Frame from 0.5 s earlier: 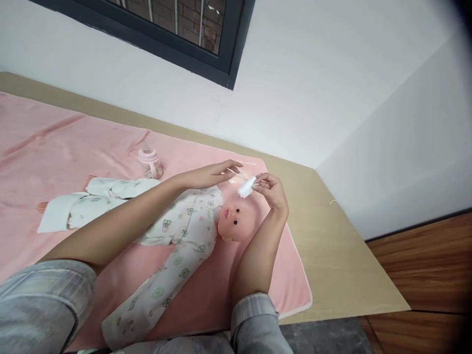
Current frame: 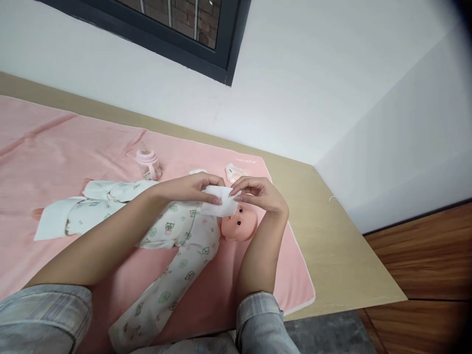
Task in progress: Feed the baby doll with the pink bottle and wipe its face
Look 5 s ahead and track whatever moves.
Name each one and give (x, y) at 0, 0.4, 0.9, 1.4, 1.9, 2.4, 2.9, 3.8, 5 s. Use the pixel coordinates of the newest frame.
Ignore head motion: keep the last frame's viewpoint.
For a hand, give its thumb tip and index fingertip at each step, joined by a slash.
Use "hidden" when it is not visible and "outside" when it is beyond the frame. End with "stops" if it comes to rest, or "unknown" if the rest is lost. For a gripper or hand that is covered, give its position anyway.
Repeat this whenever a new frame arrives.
white folded wipe: (220, 201) (209, 202) (217, 210) (222, 211) (222, 211) (222, 209) (223, 206) (228, 208) (226, 210)
left hand: (223, 203)/(224, 200) (216, 204)/(220, 205) (220, 215)/(218, 216) (223, 213)/(218, 218) (224, 214)/(222, 218) (225, 210)/(219, 214) (224, 207)/(219, 211) (222, 209)/(228, 214) (226, 214)/(224, 219)
right hand: (236, 201)/(232, 195) (238, 193)/(229, 185) (246, 180)/(242, 176) (241, 186)/(238, 184) stops

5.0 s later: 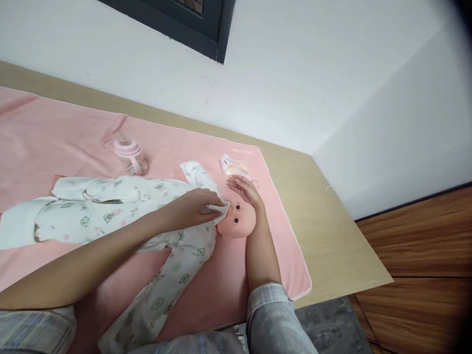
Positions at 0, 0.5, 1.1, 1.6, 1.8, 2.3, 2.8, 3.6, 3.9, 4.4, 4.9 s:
white folded wipe: (221, 210) (220, 210) (219, 205) (222, 202) (222, 201) (225, 209) (225, 207) (208, 185) (199, 182) (239, 181) (237, 158)
left hand: (221, 213)/(220, 217) (220, 212)/(223, 216) (218, 207)/(218, 210) (217, 203)/(226, 205) (217, 203)/(226, 204) (222, 210)/(231, 212) (221, 209)/(230, 210) (208, 191)/(214, 190) (202, 186)/(203, 190) (166, 162)/(174, 159) (126, 141)/(137, 141)
right hand: (236, 181)/(233, 177) (236, 181)/(233, 177) (236, 181)/(233, 177) (236, 181)/(233, 177) (236, 181)/(233, 177) (236, 181)/(233, 177) (236, 181)/(233, 177) (240, 181)/(232, 187) (212, 190)/(203, 193) (242, 178)/(240, 174) (240, 169)/(242, 155)

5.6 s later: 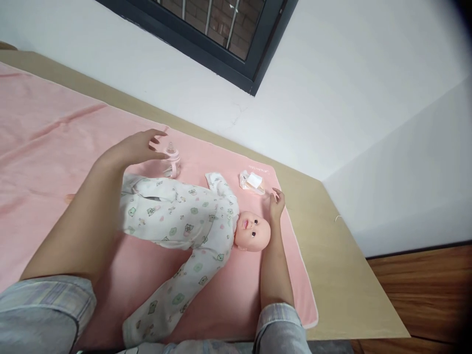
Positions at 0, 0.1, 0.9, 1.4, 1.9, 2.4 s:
pink baby bottle: (170, 161) (170, 161) (172, 160) (215, 170) (225, 190) (237, 189)
clear bottle cap: (271, 195) (271, 195) (272, 201) (281, 178) (251, 186) (264, 184)
left hand: (173, 154)/(165, 135) (172, 160)/(166, 141) (175, 164)/(173, 148) (217, 178)/(218, 155) (228, 201)/(234, 176) (234, 203)/(240, 167)
right hand: (273, 194)/(273, 188) (270, 196)/(274, 190) (266, 200)/(280, 195) (270, 183)/(285, 167) (234, 196)/(251, 169) (240, 193)/(268, 164)

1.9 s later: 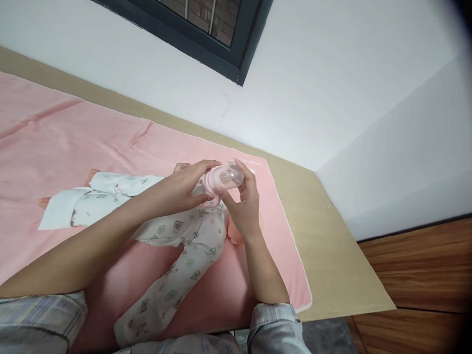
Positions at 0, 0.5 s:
pink baby bottle: (211, 184) (223, 182)
clear bottle cap: (232, 176) (246, 174)
left hand: (216, 194)/(221, 169) (221, 197)/(226, 159)
right hand: (219, 188)/(236, 160) (226, 185)/(254, 154)

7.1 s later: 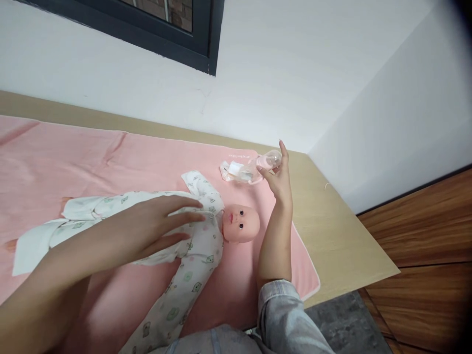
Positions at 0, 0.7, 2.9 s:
pink baby bottle: (256, 168) (185, 189) hidden
clear bottle cap: (273, 158) (193, 181) (268, 184)
left hand: (186, 228)/(204, 219) (196, 200)/(193, 163) (168, 168)/(161, 147)
right hand: (259, 165)/(282, 141) (180, 198)/(185, 148) (268, 181)/(270, 175)

